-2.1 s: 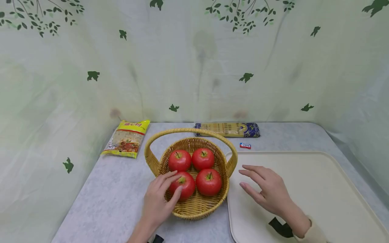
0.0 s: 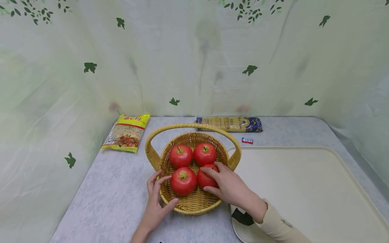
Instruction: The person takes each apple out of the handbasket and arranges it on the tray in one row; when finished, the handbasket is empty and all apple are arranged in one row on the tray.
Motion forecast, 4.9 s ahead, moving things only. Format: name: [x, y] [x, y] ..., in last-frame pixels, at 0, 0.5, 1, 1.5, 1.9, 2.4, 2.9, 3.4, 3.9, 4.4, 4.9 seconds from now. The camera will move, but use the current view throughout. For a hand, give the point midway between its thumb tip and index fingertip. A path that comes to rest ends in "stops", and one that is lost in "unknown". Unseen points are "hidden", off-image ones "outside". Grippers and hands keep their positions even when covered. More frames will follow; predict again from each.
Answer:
red apple: [208, 177] [207, 178] [207, 178] [207, 178] [209, 178] [215, 180] [235, 180] [256, 173] [260, 175] [259, 177] [257, 178]
right hand: [196, 179] [194, 180] [193, 181] [193, 180] [196, 177] [206, 180] [228, 178] [251, 170] [250, 171] [248, 174] [245, 176]

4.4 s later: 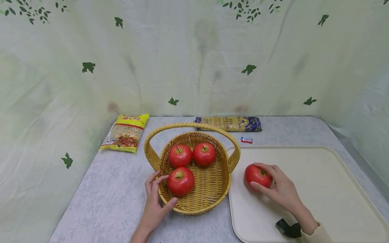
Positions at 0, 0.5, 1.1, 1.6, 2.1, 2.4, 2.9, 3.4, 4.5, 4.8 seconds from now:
right hand: [247, 174] [244, 176] [243, 175] [245, 174] [247, 173] [240, 176] [205, 182] [177, 177] [175, 183] [174, 183]

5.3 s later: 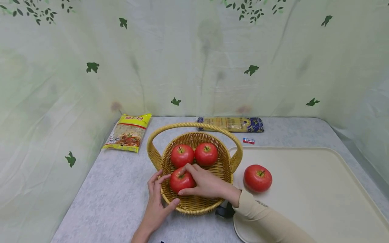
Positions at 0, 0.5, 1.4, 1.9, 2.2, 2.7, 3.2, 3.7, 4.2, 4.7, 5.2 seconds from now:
red apple: [183, 182] [187, 182] [194, 184] [197, 179] [200, 175] [216, 173] [251, 166] [273, 158] [284, 162] [287, 171] [286, 176]
right hand: [175, 183] [179, 182] [184, 184] [186, 179] [190, 175] [208, 173] [248, 163] [271, 156] [279, 160] [281, 167] [281, 172]

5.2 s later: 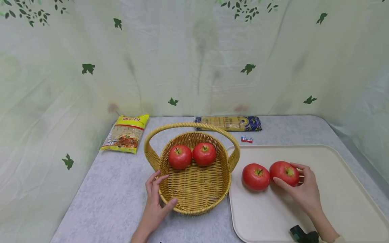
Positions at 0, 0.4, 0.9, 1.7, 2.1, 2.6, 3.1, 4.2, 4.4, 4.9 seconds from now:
right hand: [279, 170] [277, 172] [276, 171] [275, 167] [254, 167] [210, 172] [183, 161] [189, 154] [190, 156] [191, 159]

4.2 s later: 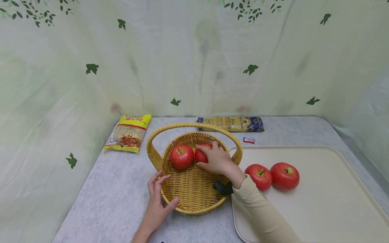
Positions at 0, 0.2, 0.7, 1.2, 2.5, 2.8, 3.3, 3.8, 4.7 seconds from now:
red apple: [205, 155] [205, 156] [206, 159] [204, 161] [203, 163] [201, 162] [201, 165] [204, 170] [242, 174]
right hand: [191, 154] [192, 156] [193, 159] [192, 160] [191, 162] [189, 162] [188, 162] [193, 170] [234, 177]

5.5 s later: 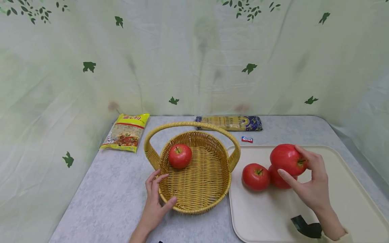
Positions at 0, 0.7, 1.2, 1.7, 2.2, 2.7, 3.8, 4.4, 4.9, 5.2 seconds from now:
red apple: [288, 160] [308, 160] [312, 166] [311, 171] stops
right hand: [283, 160] [302, 156] [307, 161] [303, 165] [301, 166] [302, 164] [273, 164] [214, 173] [178, 158] [172, 152]

